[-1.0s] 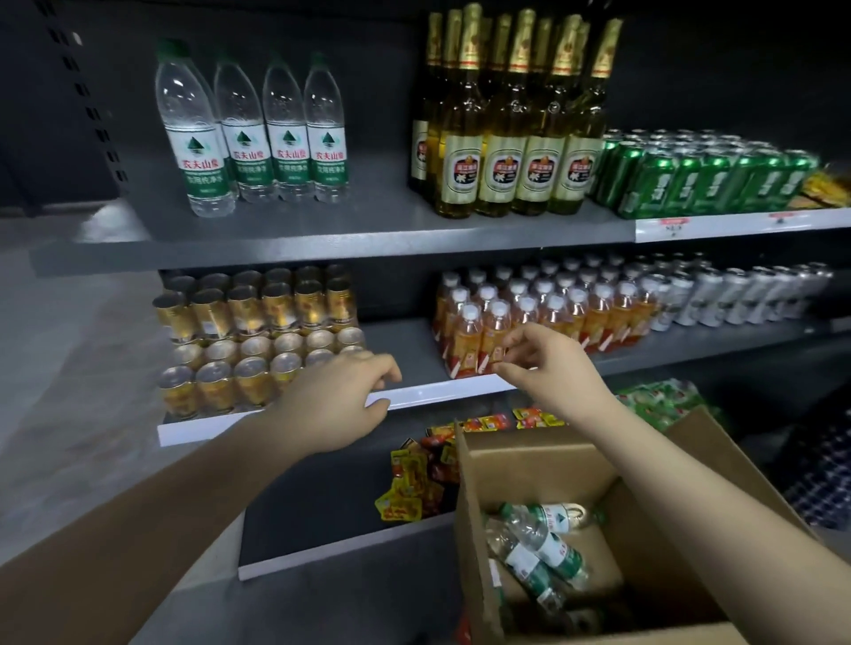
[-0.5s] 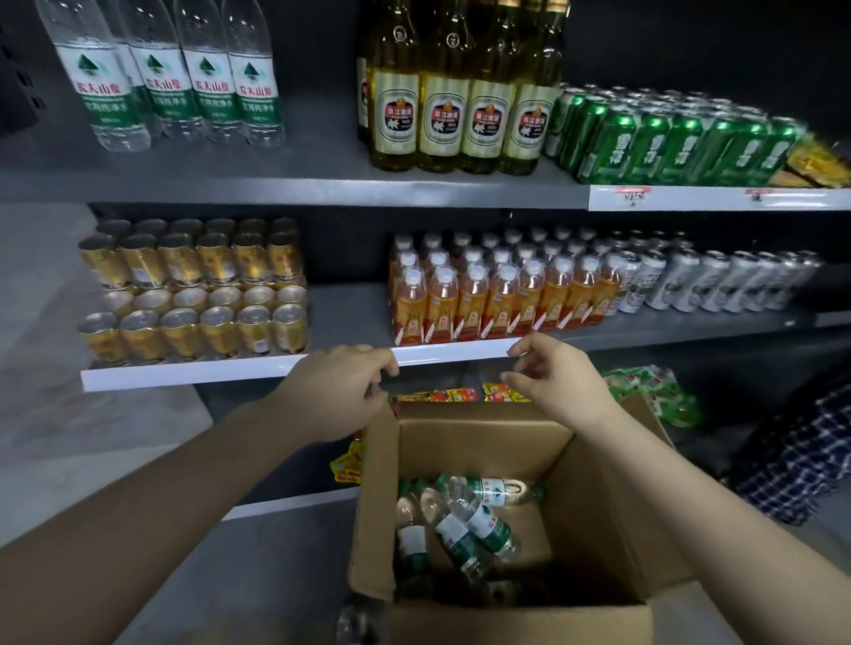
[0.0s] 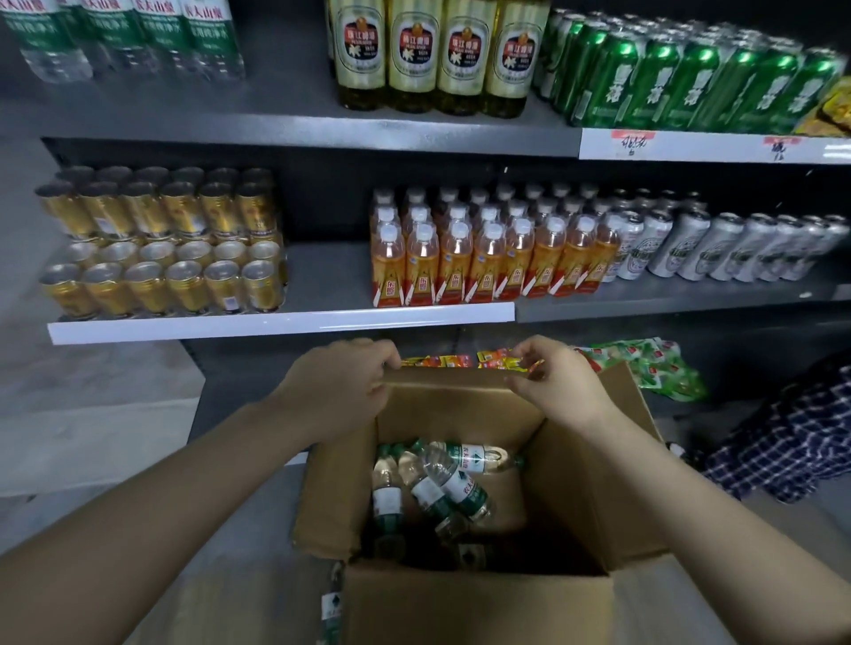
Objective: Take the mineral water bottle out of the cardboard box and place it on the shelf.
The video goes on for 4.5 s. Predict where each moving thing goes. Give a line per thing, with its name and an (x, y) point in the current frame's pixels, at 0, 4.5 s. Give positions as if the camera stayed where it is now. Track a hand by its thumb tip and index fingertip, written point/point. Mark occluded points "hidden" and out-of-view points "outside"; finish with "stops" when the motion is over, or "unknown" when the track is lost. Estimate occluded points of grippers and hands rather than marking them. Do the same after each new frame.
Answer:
clear water bottle with green cap: (455, 481) (428, 339)
left hand: (389, 371)/(402, 357) (371, 339)/(381, 319)
right hand: (504, 376)/(511, 354) (420, 354)/(442, 313)

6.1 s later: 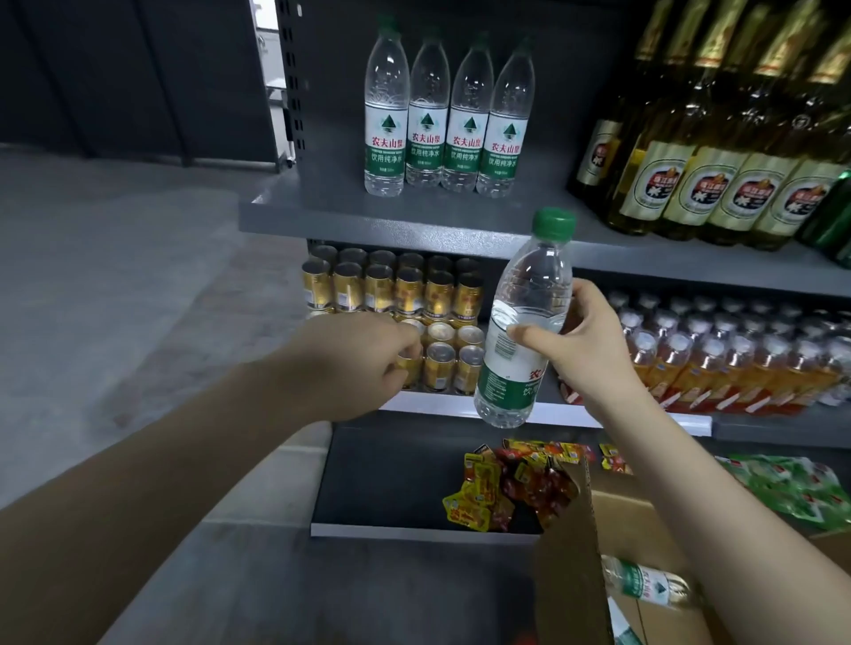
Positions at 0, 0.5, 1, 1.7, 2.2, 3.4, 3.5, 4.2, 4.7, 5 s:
clear water bottle with green cap: (525, 322) (523, 226) (522, 146) (486, 119) (478, 125) stops
left hand: (409, 350)/(425, 337) (427, 251)/(436, 245) (437, 205)/(445, 198) (423, 166)/(428, 163) (422, 174)/(427, 171) (475, 145)/(456, 116) (474, 147)/(460, 117) (458, 156)/(455, 121) (458, 177)/(455, 143) (457, 175)/(459, 138)
right hand: (509, 328)/(539, 285) (508, 229)/(535, 193) (508, 146)/(536, 118) (471, 120)/(499, 93) (465, 126)/(490, 99) (499, 166)/(492, 137) (497, 167)/(493, 140) (484, 166)/(496, 138) (493, 168)/(482, 127) (488, 166)/(484, 130)

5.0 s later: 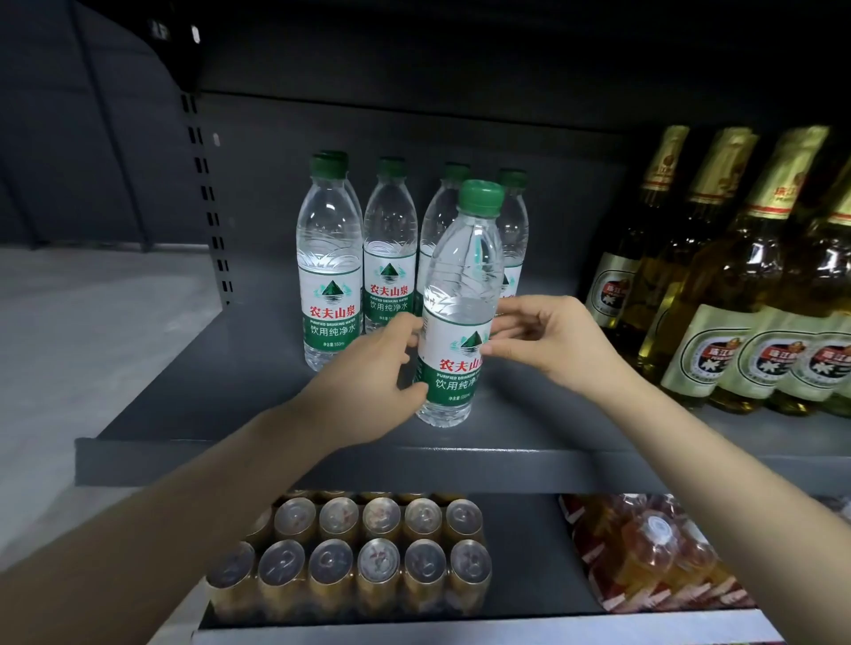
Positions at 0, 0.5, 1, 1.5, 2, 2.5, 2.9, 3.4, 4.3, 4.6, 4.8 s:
clear water bottle with green cap: (460, 306) (460, 303) (461, 304) (450, 299) (405, 284) (396, 274) (394, 272) (392, 270) (389, 278) stops
left hand: (434, 378)/(433, 317) (429, 370)/(435, 310) (377, 388)/(392, 359) (350, 391)/(360, 379) (336, 388)/(350, 378) (328, 386)/(350, 375) (345, 382)/(356, 375) (350, 384)/(363, 378) (400, 468)/(410, 455) (398, 520)/(409, 503) (394, 579)/(404, 556)
right hand: (479, 354)/(470, 309) (468, 349)/(492, 316) (458, 388)/(479, 346) (442, 385)/(466, 340) (402, 361)/(429, 321) (392, 346)/(419, 312) (391, 343)/(419, 313) (397, 344)/(421, 311) (469, 405)/(481, 367) (475, 452)/(489, 411) (492, 494)/(508, 454)

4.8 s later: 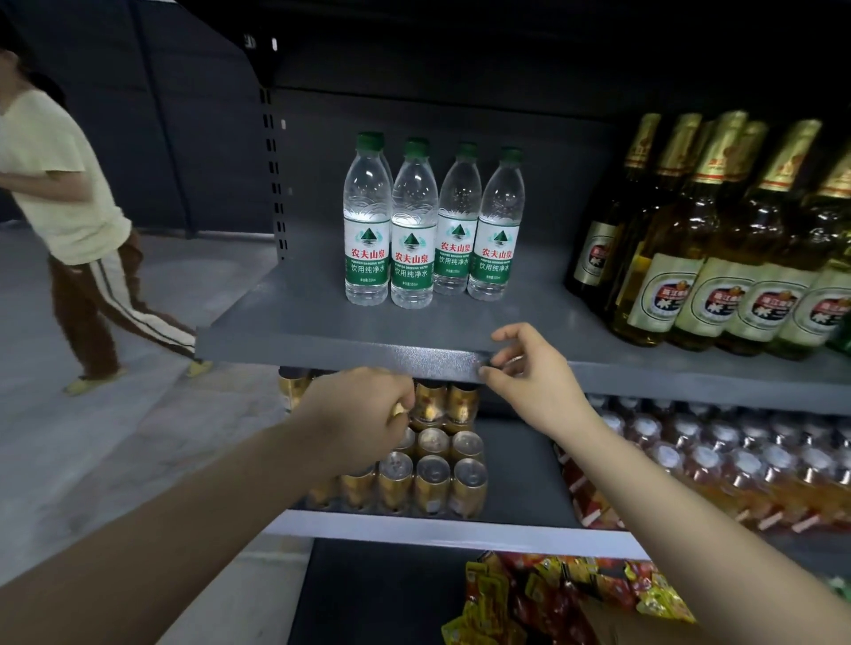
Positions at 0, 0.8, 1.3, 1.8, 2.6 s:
left hand: (409, 396)/(415, 392) (456, 568)/(469, 559) outside outside outside
right hand: (477, 365)/(489, 337) (597, 526)/(609, 489) (769, 627)/(771, 587) outside outside

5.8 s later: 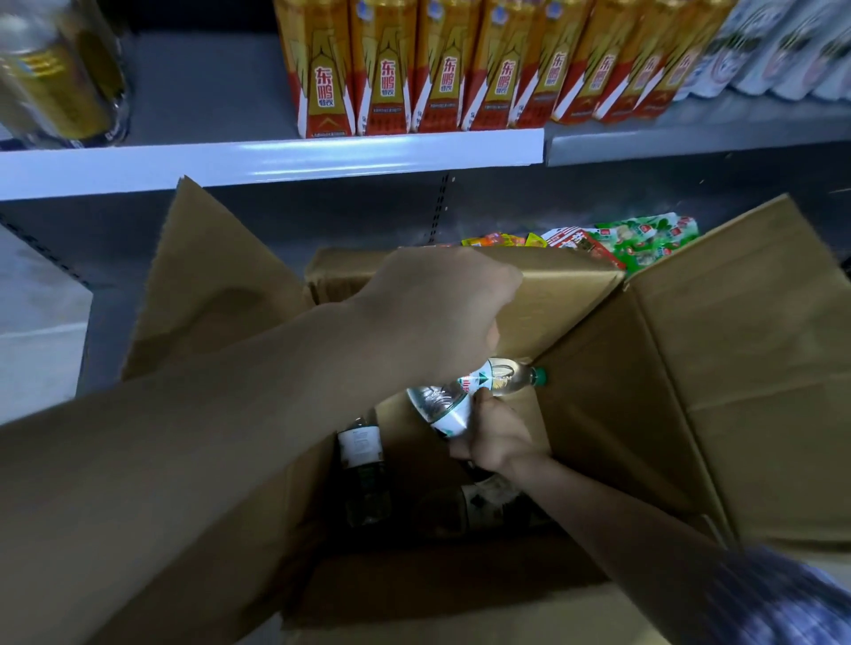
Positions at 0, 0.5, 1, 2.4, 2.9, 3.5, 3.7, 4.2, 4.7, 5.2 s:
clear water bottle with green cap: (444, 404) (501, 389) (551, 313) hidden hidden hidden hidden hidden hidden hidden
right hand: (454, 446)/(474, 408) (483, 413)/(518, 370) (525, 357)/(573, 292) unknown

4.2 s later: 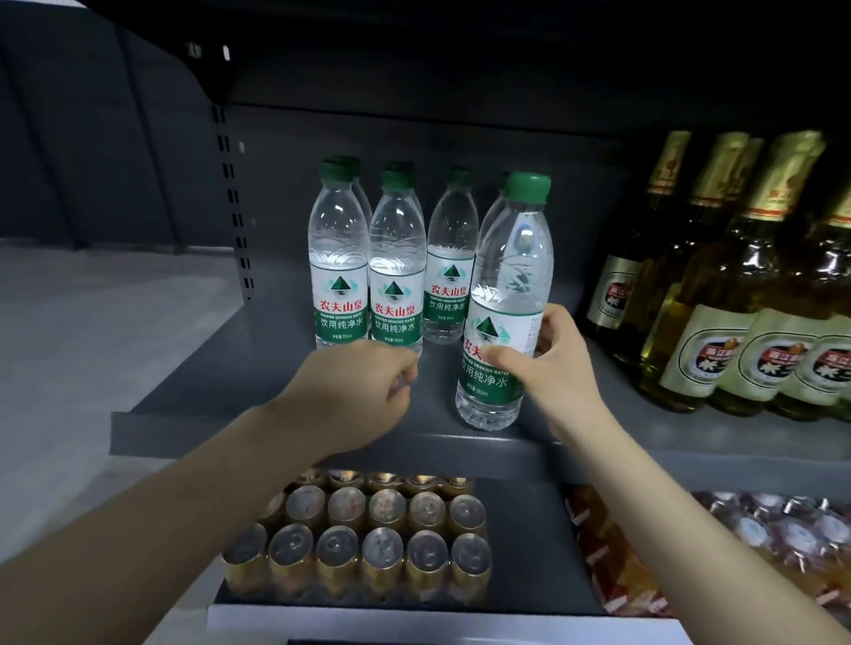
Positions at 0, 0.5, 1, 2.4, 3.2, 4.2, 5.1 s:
clear water bottle with green cap: (505, 303) (500, 305) (499, 307) (495, 303) (493, 304) (492, 304) (467, 286)
left hand: (408, 371)/(420, 368) (405, 367)/(415, 366) (430, 352)/(432, 347) (468, 354)/(473, 306) (444, 363)/(462, 315) (391, 388)/(413, 366) (374, 387)/(398, 369)
right hand: (480, 350)/(515, 313) (476, 352)/(504, 312) (499, 356)/(518, 307) (513, 343)/(521, 312) (507, 361)/(515, 318) (480, 386)/(510, 348) (456, 358)/(486, 330)

